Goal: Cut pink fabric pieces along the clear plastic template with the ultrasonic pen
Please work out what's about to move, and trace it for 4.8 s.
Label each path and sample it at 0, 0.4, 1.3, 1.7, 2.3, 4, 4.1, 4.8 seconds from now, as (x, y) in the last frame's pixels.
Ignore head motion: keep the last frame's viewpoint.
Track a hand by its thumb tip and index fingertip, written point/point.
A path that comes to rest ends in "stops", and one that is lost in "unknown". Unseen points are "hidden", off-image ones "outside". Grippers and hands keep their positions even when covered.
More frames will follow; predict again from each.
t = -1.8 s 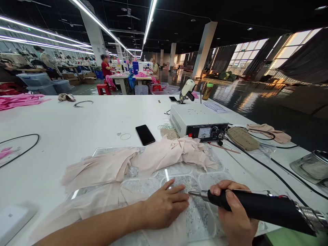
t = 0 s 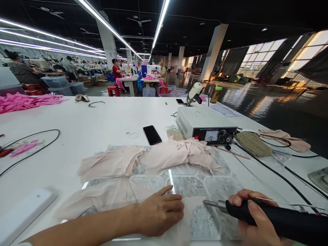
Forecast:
black ultrasonic cutting pen: (279, 221) (277, 218) (300, 243) outside outside hidden hidden (261, 217)
pale pink fabric piece: (172, 208) (169, 207) (168, 195) stops
left hand: (178, 217)/(181, 218) (184, 238)/(186, 230) (171, 211)/(174, 215) (185, 221)/(191, 209) (186, 225)/(195, 207) (196, 238)/(198, 211) stops
right hand: (249, 198)/(253, 201) (247, 197)/(249, 200) (253, 212)/(251, 206) (260, 218)/(256, 211) (260, 217)/(257, 216) unknown

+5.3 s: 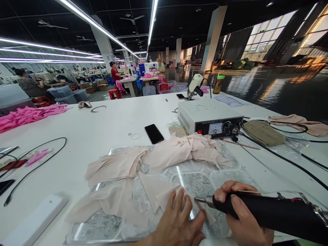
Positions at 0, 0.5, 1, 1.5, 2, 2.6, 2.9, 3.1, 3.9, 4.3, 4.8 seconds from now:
black ultrasonic cutting pen: (268, 212) (268, 211) (262, 205) (250, 199) (247, 196) (284, 228) (292, 220) (307, 219) outside outside outside
pale pink fabric piece: (172, 195) (172, 194) (172, 194) (172, 195) (172, 195) (168, 195) (173, 201) (176, 197) (184, 203) (184, 206) (185, 208)
left hand: (206, 235)/(204, 208) (206, 236)/(205, 210) (207, 235)/(205, 210) (208, 237)/(203, 210) (208, 236)/(203, 210) (182, 208)/(190, 197) (179, 192)/(182, 189) (181, 183)/(181, 187) (192, 205)/(196, 200) (195, 208)/(200, 205) (201, 217)/(204, 217)
right hand: (230, 190)/(234, 193) (229, 189)/(232, 193) (226, 185)/(230, 191) (218, 181)/(220, 186) (216, 181)/(220, 185) (251, 208)/(257, 209) (246, 195)/(249, 195) (263, 193)/(268, 192) outside/(302, 244) outside outside

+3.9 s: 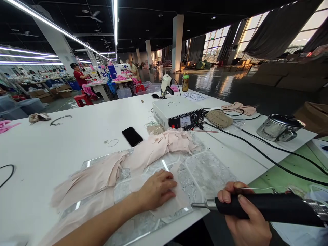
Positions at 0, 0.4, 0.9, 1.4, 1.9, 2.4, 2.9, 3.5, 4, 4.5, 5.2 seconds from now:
black ultrasonic cutting pen: (269, 208) (270, 210) (269, 212) (267, 216) (269, 222) (272, 227) (268, 225) (265, 224) (260, 221) (262, 221) (256, 214)
pale pink fabric piece: (167, 195) (167, 197) (167, 199) stops
left hand: (174, 194)/(176, 188) (176, 196)/(179, 192) (182, 202)/(183, 201) (180, 202)/(184, 205) (178, 203)/(181, 204) (178, 202)/(183, 206) (178, 203)/(183, 206) (178, 202)/(184, 206) (178, 203)/(184, 206) (179, 204)/(183, 205) (179, 203)/(183, 203)
right hand: (240, 195)/(240, 192) (239, 195)/(242, 194) (237, 196)/(239, 195) (235, 200)/(239, 197) (239, 205)/(239, 199) (242, 208)/(243, 203) (244, 209)/(246, 205) (242, 207)/(244, 203) (233, 203)/(235, 204) (231, 203)/(235, 205) (226, 195)/(228, 198)

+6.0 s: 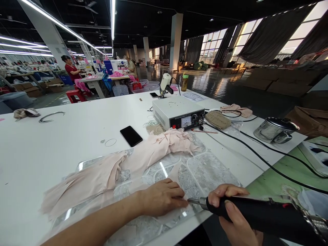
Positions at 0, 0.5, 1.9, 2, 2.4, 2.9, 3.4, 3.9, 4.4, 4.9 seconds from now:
black ultrasonic cutting pen: (262, 214) (276, 223) (250, 195) (250, 195) (244, 191) (244, 191) (257, 210) (253, 206) (244, 197) (233, 188)
left hand: (184, 206)/(188, 206) (181, 202)/(186, 203) (182, 205)/(185, 204) (181, 205)/(185, 203) (181, 205)/(186, 202) (184, 208)/(186, 206) (177, 201)/(183, 196) (176, 204)/(181, 195) (176, 206)/(178, 196) (176, 207)/(178, 197)
right hand: (227, 196)/(231, 200) (233, 201)/(233, 201) (218, 181)/(220, 183) (218, 180)/(219, 182) (215, 178)/(215, 179) (213, 179)/(214, 182) (222, 193)/(221, 194) (222, 192)/(221, 194) (216, 183)/(217, 184) (207, 177)/(210, 179)

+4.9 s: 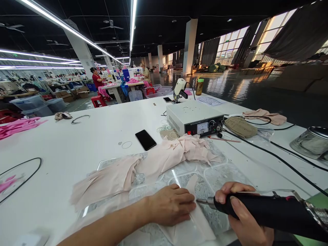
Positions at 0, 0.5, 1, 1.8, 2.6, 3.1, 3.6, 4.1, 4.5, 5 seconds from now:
black ultrasonic cutting pen: (266, 210) (265, 195) (263, 192) (262, 184) (261, 185) (261, 188) (262, 188) (268, 195) (266, 195) (294, 212)
left hand: (192, 219)/(195, 209) (192, 219)/(195, 209) (191, 219)/(196, 208) (190, 219)/(197, 208) (190, 221)/(196, 209) (190, 221)/(196, 210) (191, 220)/(197, 209) (190, 220)/(196, 210) (190, 220)/(197, 210) (181, 209)/(184, 197)
right hand: (231, 192)/(235, 195) (231, 178)/(234, 178) (230, 175)/(233, 174) (230, 171)/(233, 171) (230, 172)/(234, 171) (231, 177)/(233, 178) (229, 177)/(232, 179) (234, 183)/(234, 182) (232, 183)/(234, 185) (259, 194)/(260, 192)

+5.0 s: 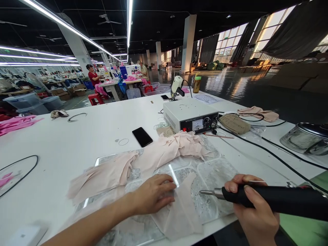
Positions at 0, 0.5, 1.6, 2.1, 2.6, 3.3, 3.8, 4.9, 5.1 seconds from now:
black ultrasonic cutting pen: (274, 200) (271, 199) (270, 193) (238, 190) (211, 187) stops
pale pink fabric piece: (179, 210) (180, 209) (173, 202) (148, 197) (131, 204) (109, 198) (103, 216) (147, 160) (159, 155)
pale pink fabric piece: (97, 204) (97, 204) (97, 204) (97, 204) (97, 204) (97, 204) (118, 215) (150, 162) (161, 157)
left hand: (174, 201)/(177, 189) (164, 201)/(165, 200) (157, 184)/(159, 188) (144, 181)/(145, 183) (131, 185)/(133, 188) (88, 198)/(90, 204) outside/(86, 241) (131, 176)/(133, 169) (155, 173)/(153, 165)
right hand: (244, 185)/(246, 182) (245, 192)/(254, 191) (242, 186)/(248, 183) unknown

